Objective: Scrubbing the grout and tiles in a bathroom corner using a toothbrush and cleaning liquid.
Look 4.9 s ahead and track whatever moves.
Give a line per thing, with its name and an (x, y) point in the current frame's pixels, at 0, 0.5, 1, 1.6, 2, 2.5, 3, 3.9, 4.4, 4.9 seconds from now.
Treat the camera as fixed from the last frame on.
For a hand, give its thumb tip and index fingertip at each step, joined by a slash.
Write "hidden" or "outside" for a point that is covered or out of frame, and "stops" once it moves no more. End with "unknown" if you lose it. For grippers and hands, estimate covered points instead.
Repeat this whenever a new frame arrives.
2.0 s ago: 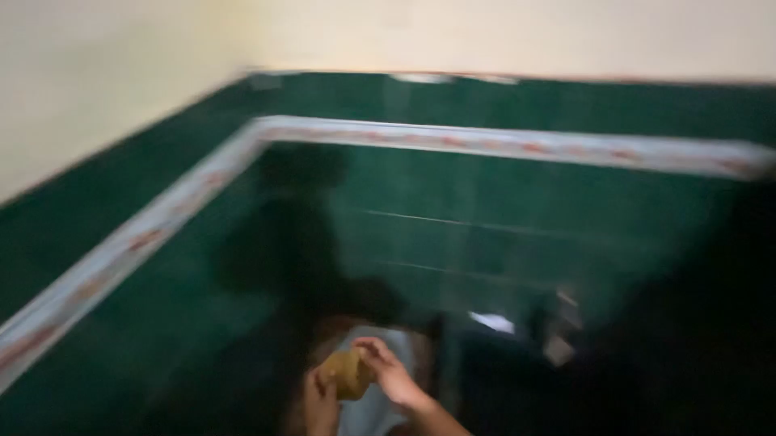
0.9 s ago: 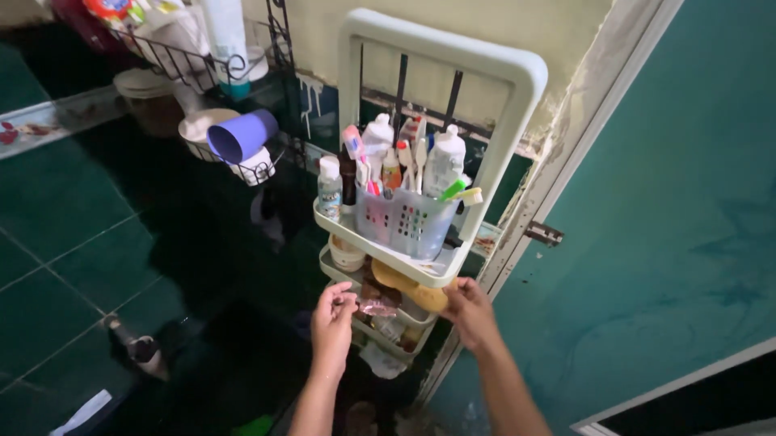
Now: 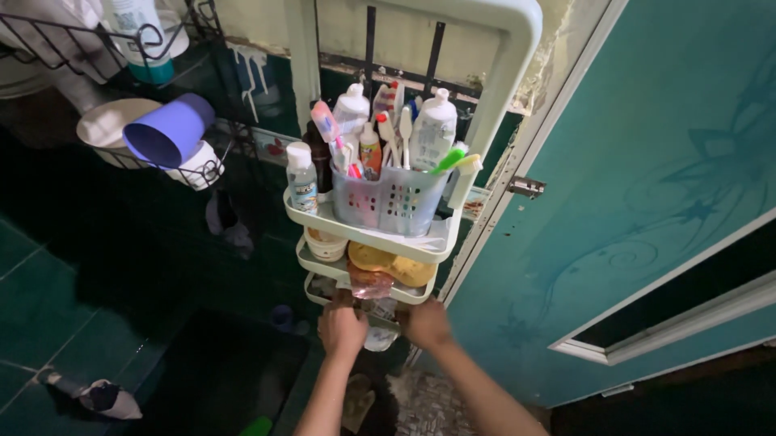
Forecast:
small clear bottle with white flip cap: (301, 180) (301, 180) (299, 192) (177, 408) outside hidden hidden hidden hidden hidden
red toothbrush: hidden hidden (420, 326) (344, 365) outside hidden hidden hidden hidden hidden
left hand: (357, 312)/(347, 293) (292, 250)/(277, 237) (318, 211)/(286, 193) (168, 418)/(161, 407) outside unknown
right hand: (398, 315)/(405, 307) (391, 315)/(394, 305) (424, 330)/(422, 324) (338, 372)/(329, 368) outside unknown

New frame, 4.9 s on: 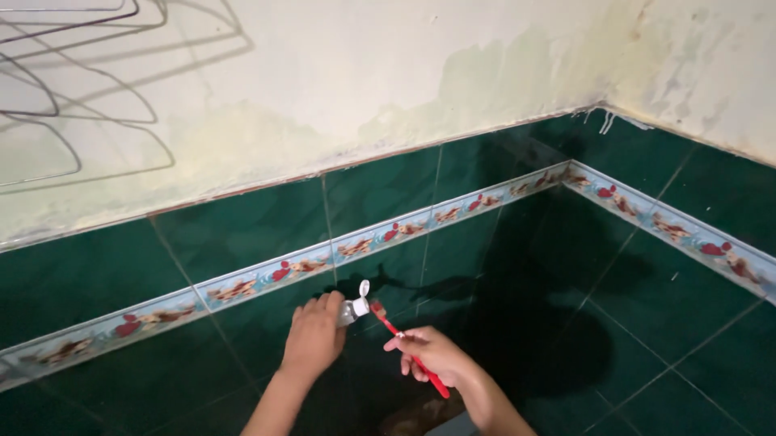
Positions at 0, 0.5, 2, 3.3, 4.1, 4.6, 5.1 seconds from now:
small clear bottle with white flip cap: (344, 314) (331, 316) (341, 315) (428, 282) (422, 293) (424, 288) (433, 282)
red toothbrush: (407, 346) (389, 356) (387, 357) (508, 258) (517, 262) (505, 251) (520, 251)
left hand: (338, 327)/(338, 301) (317, 317)/(328, 302) (328, 312)/(333, 308) (443, 292)/(429, 274) (435, 299)/(422, 281) (438, 293)/(426, 276) (447, 291)/(435, 274)
right hand: (399, 339)/(388, 348) (379, 353)/(379, 372) (376, 354)/(377, 374) (503, 258)/(509, 251) (517, 259)/(509, 262) (508, 250)/(507, 247) (516, 250)/(512, 251)

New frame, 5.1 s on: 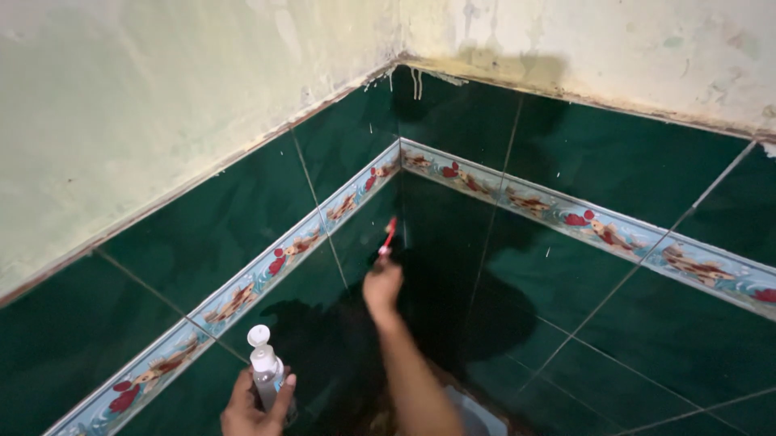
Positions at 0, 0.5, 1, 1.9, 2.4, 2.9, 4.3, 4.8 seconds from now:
small clear bottle with white flip cap: (268, 379) (272, 382) (273, 380) (274, 368) (255, 380) (263, 368) (316, 341) (322, 338)
red toothbrush: (383, 257) (373, 252) (360, 275) (364, 316) (398, 323) (367, 261) (402, 259) (401, 263)
left hand: (291, 382)/(270, 362) (295, 382)/(275, 363) (294, 377)/(275, 359) (293, 369)/(278, 351) (270, 378)/(266, 364) (279, 366)/(271, 350) (333, 338)/(315, 325) (341, 339)/(323, 324)
right hand: (378, 259)/(375, 260) (369, 254)/(368, 252) (362, 280)/(360, 269) (368, 326)/(364, 322) (399, 331)/(393, 334) (372, 265)/(357, 276) (399, 266)/(397, 264) (401, 270)/(399, 269)

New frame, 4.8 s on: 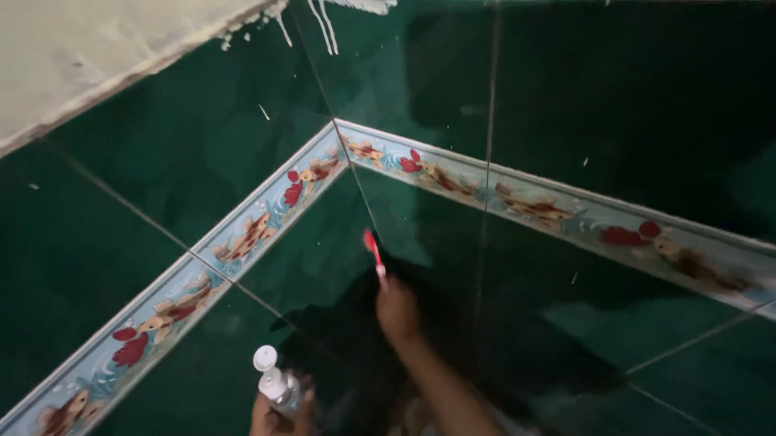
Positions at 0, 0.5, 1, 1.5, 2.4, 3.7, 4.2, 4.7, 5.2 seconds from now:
small clear bottle with white flip cap: (283, 392) (279, 407) (272, 408) (255, 418) (253, 426) outside outside outside (297, 408)
red toothbrush: (382, 275) (364, 251) (354, 266) (344, 318) (337, 307) (338, 386) outside outside (355, 376)
left hand: (307, 390)/(284, 373) (301, 400)/(279, 385) (297, 404)/(275, 388) (278, 417)/(256, 399) (278, 422)/(256, 402) outside outside outside (290, 386)/(297, 377)
right hand: (382, 284)/(381, 282) (365, 259)/(367, 267) (353, 273)/(358, 280) (344, 324)/(344, 333) (334, 313)/(333, 324) (340, 398)/(342, 398) outside outside (335, 399)/(356, 407)

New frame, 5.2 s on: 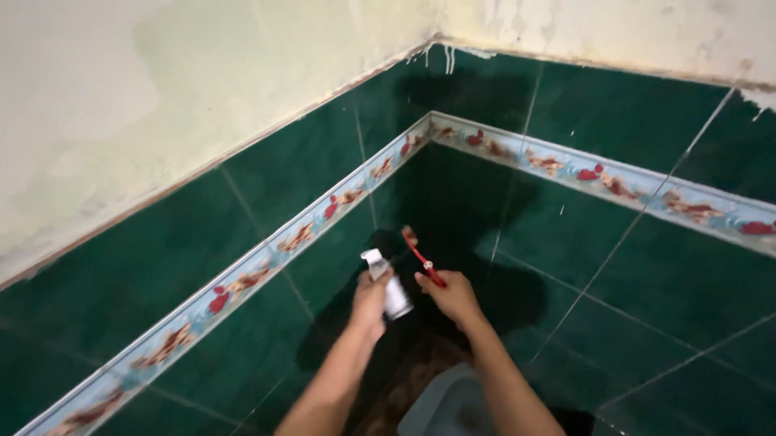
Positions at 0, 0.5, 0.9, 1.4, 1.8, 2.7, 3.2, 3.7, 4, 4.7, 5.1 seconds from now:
small clear bottle with white flip cap: (389, 287) (410, 196) (407, 195) (413, 191) (430, 182) (339, 338) (325, 331) (329, 326) (328, 330) (339, 320) (343, 316)
red toothbrush: (430, 269) (436, 180) (434, 181) (441, 178) (454, 172) (390, 247) (391, 276) (378, 259) (397, 263) (404, 255) (389, 264)
left hand: (390, 269)/(389, 271) (405, 187)/(409, 194) (398, 189)/(403, 194) (405, 187)/(416, 190) (425, 178)/(431, 179) (355, 340)/(335, 330) (341, 332)/(320, 318) (343, 328)/(322, 314) (342, 331)/(322, 316) (354, 324)/(333, 310) (357, 320)/(335, 306)
right hand: (418, 278)/(426, 291) (417, 200)/(423, 201) (409, 199)/(417, 199) (412, 193)/(425, 194) (429, 184)/(444, 186) (385, 256)/(390, 243) (382, 284)/(386, 270) (373, 271)/(366, 276) (394, 266)/(391, 261) (404, 257)/(394, 265) (385, 267)/(381, 263)

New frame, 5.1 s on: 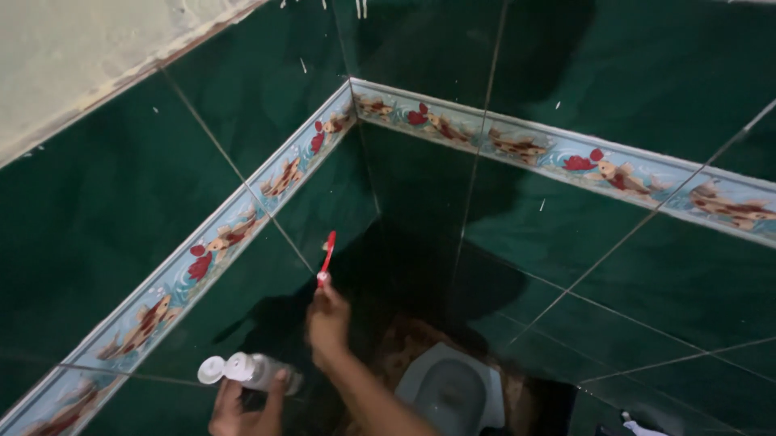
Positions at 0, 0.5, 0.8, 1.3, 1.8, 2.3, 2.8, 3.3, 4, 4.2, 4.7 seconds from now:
small clear bottle with white flip cap: (263, 373) (261, 374) (259, 371) (259, 371) (253, 377) (243, 382) (247, 374) (241, 383) (251, 367) (259, 368) (284, 362)
red toothbrush: (324, 281) (341, 253) (327, 269) (325, 232) (339, 223) (333, 236) (333, 230) (337, 169) (354, 258) (344, 206) (341, 260)
left hand: (282, 375)/(250, 362) (284, 377)/(252, 364) (283, 370)/(248, 356) (280, 371)/(249, 358) (273, 377)/(240, 361) (265, 381)/(231, 366) (267, 378)/(232, 361) (263, 376)/(229, 358) (284, 362)/(250, 348) (287, 361)/(255, 347) (305, 361)/(280, 350)
right hand: (319, 285)/(313, 281) (332, 265)/(331, 252) (326, 280)/(329, 260) (327, 242)/(327, 224) (332, 231)/(334, 213) (324, 247)/(322, 235) (329, 244)/(326, 229) (338, 169)/(322, 208) (355, 247)/(344, 249) (341, 215)/(329, 237) (339, 262)/(329, 288)

